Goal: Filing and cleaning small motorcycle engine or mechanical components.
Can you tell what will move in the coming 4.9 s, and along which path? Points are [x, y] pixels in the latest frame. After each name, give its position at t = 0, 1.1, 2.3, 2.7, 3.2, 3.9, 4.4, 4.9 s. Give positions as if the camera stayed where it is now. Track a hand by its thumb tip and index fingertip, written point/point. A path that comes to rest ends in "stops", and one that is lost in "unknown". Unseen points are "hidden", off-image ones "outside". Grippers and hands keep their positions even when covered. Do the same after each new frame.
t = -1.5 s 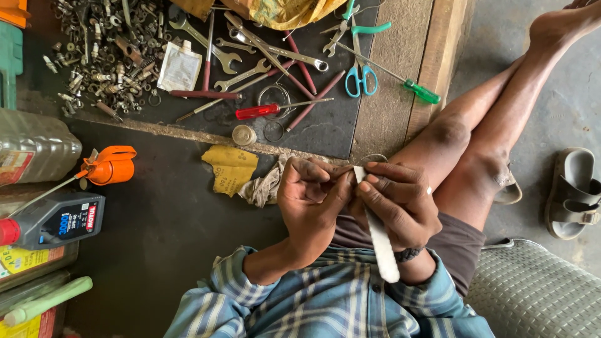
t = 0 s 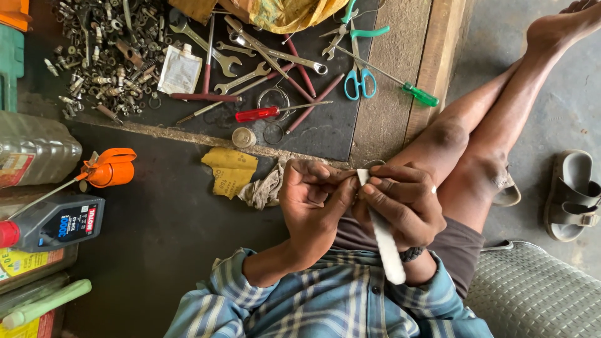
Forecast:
flat grey metal file: [380, 228] [476, 164] [437, 183] [430, 175] [440, 173] [435, 181] [429, 187] [426, 183]
thin metal piston ring: [375, 172] [371, 177] [364, 176] [365, 184] [378, 175] [376, 175] stops
left hand: [348, 184]/[326, 175] [348, 179]/[325, 168] [349, 180]/[330, 156] [352, 180]/[331, 158] [358, 181]/[356, 155] [359, 179]/[364, 161] stops
right hand: [352, 188]/[366, 188] [470, 160]/[457, 157] [401, 175]/[412, 167] [396, 168]/[406, 165] [404, 164]/[418, 161] [393, 167]/[409, 168] [391, 170]/[405, 172] [386, 171]/[399, 173]

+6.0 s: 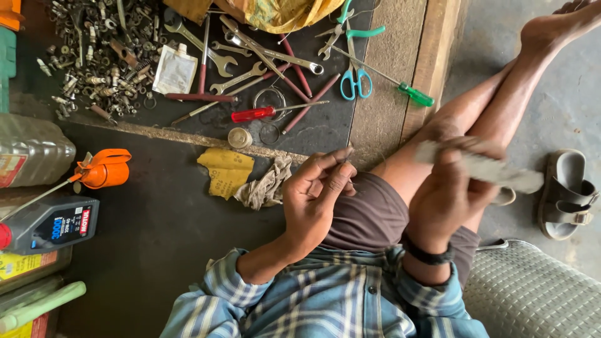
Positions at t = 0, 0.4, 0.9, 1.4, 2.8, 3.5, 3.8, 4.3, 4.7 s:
flat grey metal file: [480, 167] [470, 155] [427, 167] [428, 168] [430, 187] [430, 181] [426, 179] [418, 186] [418, 186]
thin metal piston ring: [365, 162] [363, 157] [370, 166] [370, 169] [373, 178] [371, 177] stops
left hand: [348, 172]/[350, 152] [348, 174]/[345, 148] [355, 181]/[354, 159] [352, 178]/[355, 162] [349, 175]/[354, 164] stops
right hand: [442, 155]/[461, 152] [434, 155]/[457, 139] [386, 164]/[400, 162] [382, 164]/[397, 163] [386, 169]/[404, 173] [386, 163]/[402, 165] [384, 164]/[398, 167] [376, 168]/[393, 170] [374, 167]/[391, 171]

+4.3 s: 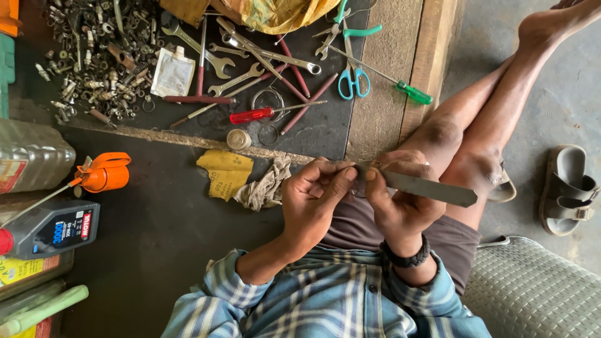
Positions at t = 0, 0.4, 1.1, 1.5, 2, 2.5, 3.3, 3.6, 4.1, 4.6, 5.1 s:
flat grey metal file: [416, 186] [416, 186] [482, 160] [452, 164] [430, 166] [425, 169] [420, 174] [415, 179] [421, 169] [415, 175] [416, 174]
thin metal piston ring: [368, 180] [367, 180] [362, 170] [360, 165] [370, 163] [370, 172] [365, 175] stops
left hand: [350, 176]/[353, 169] [349, 177]/[354, 168] [342, 171]/[341, 166] [341, 169]/[338, 167] [345, 172]/[344, 163] [348, 176]/[352, 163] stops
right hand: [374, 167]/[391, 170] [372, 167]/[389, 171] [443, 148]/[474, 142] [418, 160]/[438, 152] [395, 160]/[420, 151] [390, 164]/[413, 156] [382, 165]/[408, 158] [382, 167]/[411, 158] [382, 161]/[392, 159] [382, 162]/[398, 157] [379, 164]/[398, 159]

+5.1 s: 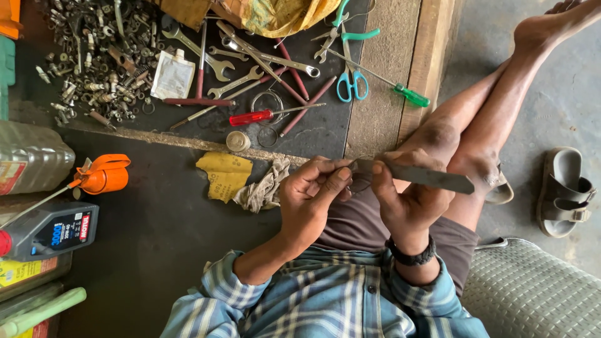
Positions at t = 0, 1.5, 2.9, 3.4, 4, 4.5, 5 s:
flat grey metal file: [414, 175] [414, 175] [424, 174] [412, 179] [427, 171] [433, 161] [429, 169]
thin metal piston ring: [362, 177] [368, 173] [367, 176] [364, 178] [365, 165] [374, 169] [374, 175]
left hand: [343, 174]/[349, 163] [349, 180]/[351, 170] [348, 179]/[353, 167] [348, 179]/[352, 167] [346, 173]/[350, 158] [354, 179]/[356, 162] [353, 179]/[355, 167]
right hand: [377, 165]/[396, 160] [380, 165]/[402, 159] [385, 163]/[409, 158] [378, 166]/[398, 163] [389, 161]/[413, 160] [400, 155]/[421, 148] [390, 160]/[414, 154]

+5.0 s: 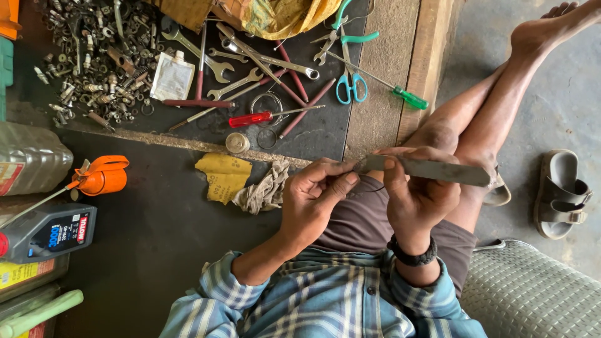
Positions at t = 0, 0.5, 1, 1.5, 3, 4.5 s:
flat grey metal file: [426, 169] [425, 173] [420, 176] [425, 175] [439, 174] [429, 171]
right hand: [388, 161]/[411, 155] [389, 162]/[414, 157] [385, 165]/[409, 161] [385, 166]/[412, 162] [407, 164]/[428, 161] [391, 166]/[413, 159]

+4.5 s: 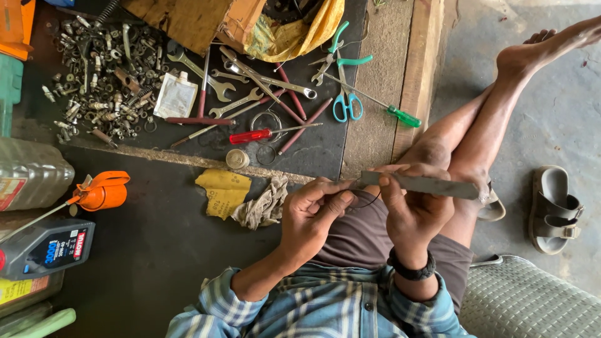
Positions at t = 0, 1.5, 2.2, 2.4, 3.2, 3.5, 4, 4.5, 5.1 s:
flat grey metal file: [420, 184] [414, 187] [435, 172] [429, 168] [370, 169] [430, 151] [390, 162] [394, 164] [398, 170]
thin metal piston ring: [362, 192] [357, 196] hidden hidden hidden hidden [343, 176] stops
dirty crumpled cloth rag: [261, 206] [261, 206] [261, 206] [266, 203] [305, 169] [288, 202] [254, 212] stops
left hand: [346, 198]/[350, 186] [349, 201]/[353, 190] [279, 178]/[279, 177] [273, 198]/[271, 194] [270, 142]/[274, 145] [283, 169]/[276, 171] [324, 177]/[324, 175] [332, 190]/[337, 174] [329, 188]/[334, 175]
right hand: [384, 180]/[405, 173] [378, 182]/[398, 178] [410, 169]/[426, 161] [406, 166]/[420, 159] [353, 176]/[357, 168] [414, 149]/[420, 141] [364, 170]/[376, 156] [368, 167]/[382, 155] [371, 165]/[387, 158]

